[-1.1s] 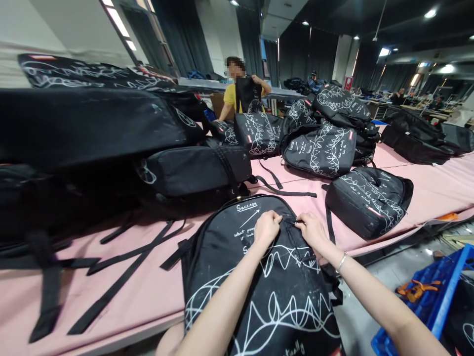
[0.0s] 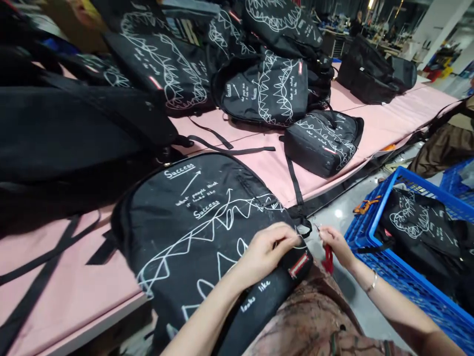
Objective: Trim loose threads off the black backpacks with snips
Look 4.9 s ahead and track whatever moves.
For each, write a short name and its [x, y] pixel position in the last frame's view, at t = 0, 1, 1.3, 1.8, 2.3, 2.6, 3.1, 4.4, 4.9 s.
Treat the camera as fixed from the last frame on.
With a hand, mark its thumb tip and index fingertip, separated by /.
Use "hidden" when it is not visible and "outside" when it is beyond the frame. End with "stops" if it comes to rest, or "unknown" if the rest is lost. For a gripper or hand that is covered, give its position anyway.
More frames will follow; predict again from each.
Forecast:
black backpack with white scribble print: [211, 247] [209, 249] [212, 246] [212, 249] [212, 247] [211, 247] [219, 253] stops
small thread snips with red ribbon: [318, 232] [325, 268] [326, 261] [316, 286] [307, 289] [321, 268] [319, 249] [303, 260] [297, 266]
left hand: [293, 239]/[297, 242] [313, 249]/[314, 255] [296, 231]/[302, 223] [290, 278]/[295, 275] [287, 283]/[295, 284] [286, 298]/[295, 296] [323, 330]/[332, 333] [310, 300]/[316, 307] [310, 301]/[314, 310]
right hand: [319, 232]/[317, 232] [318, 268]/[321, 271] [323, 265]/[324, 266] [315, 296]/[313, 283] [303, 296]/[299, 290] [319, 274]/[317, 265] [325, 251]/[321, 246] [311, 259]/[305, 259] [305, 267]/[298, 268]

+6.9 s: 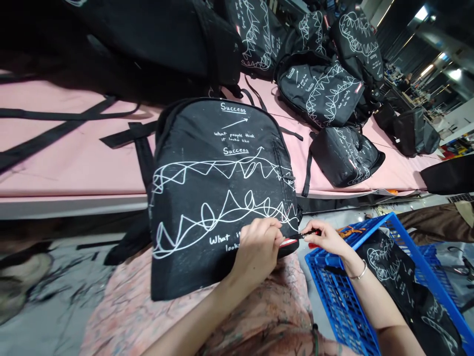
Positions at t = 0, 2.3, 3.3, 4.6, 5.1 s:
black backpack with white scribble print: [224, 196] [266, 195] [263, 193] [242, 193] [210, 181]
small thread snips with red ribbon: [307, 234] [245, 241] [232, 239] [227, 209] hidden
left hand: [280, 235]/[280, 245] [174, 291]/[182, 304] [171, 254]/[184, 238] [175, 274]/[179, 247] [154, 246]/[181, 220]
right hand: [302, 238]/[303, 236] [245, 237]/[229, 240] [228, 247]/[230, 239] [226, 225]/[231, 214] unknown

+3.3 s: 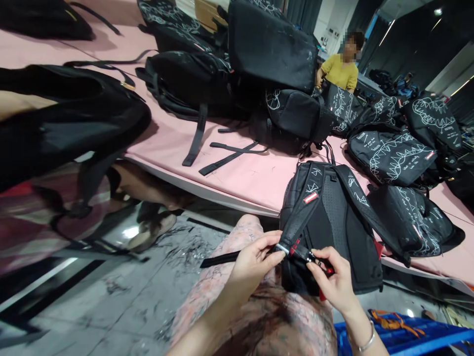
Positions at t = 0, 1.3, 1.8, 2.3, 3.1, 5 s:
black backpack with white scribble print: [330, 229] [312, 227] [289, 213] [329, 233] [332, 230] [338, 239]
small thread snips with red ribbon: [313, 259] [314, 234] hidden hidden [300, 232] [298, 253]
left hand: [285, 252]/[289, 244] [286, 268]/[284, 250] [279, 242]/[285, 230] [280, 251]/[281, 236] [283, 242]/[288, 234] unknown
right hand: [310, 265]/[311, 259] [314, 246]/[312, 239] unknown

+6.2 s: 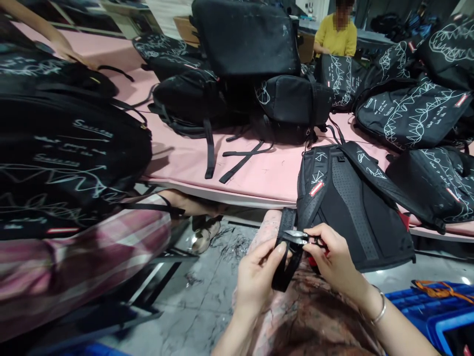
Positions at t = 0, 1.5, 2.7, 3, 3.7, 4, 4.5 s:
black backpack with white scribble print: [350, 210] [352, 209] [334, 216] [325, 214] [318, 211] [315, 211] [311, 211]
small thread snips with red ribbon: [302, 238] [314, 240] [335, 205] [323, 207] [316, 202] [314, 199] [307, 195]
left hand: [286, 248]/[289, 243] [296, 246]/[298, 241] [312, 209]/[309, 204] [302, 210]/[301, 205] [300, 209]/[302, 203] [298, 209]/[301, 203] [292, 211]/[296, 205]
right hand: [308, 242]/[302, 241] [316, 241]/[309, 235] [333, 210]/[334, 207] [318, 207]/[320, 208] [311, 203]/[314, 204] [311, 203]/[314, 202] [305, 198]/[309, 198]

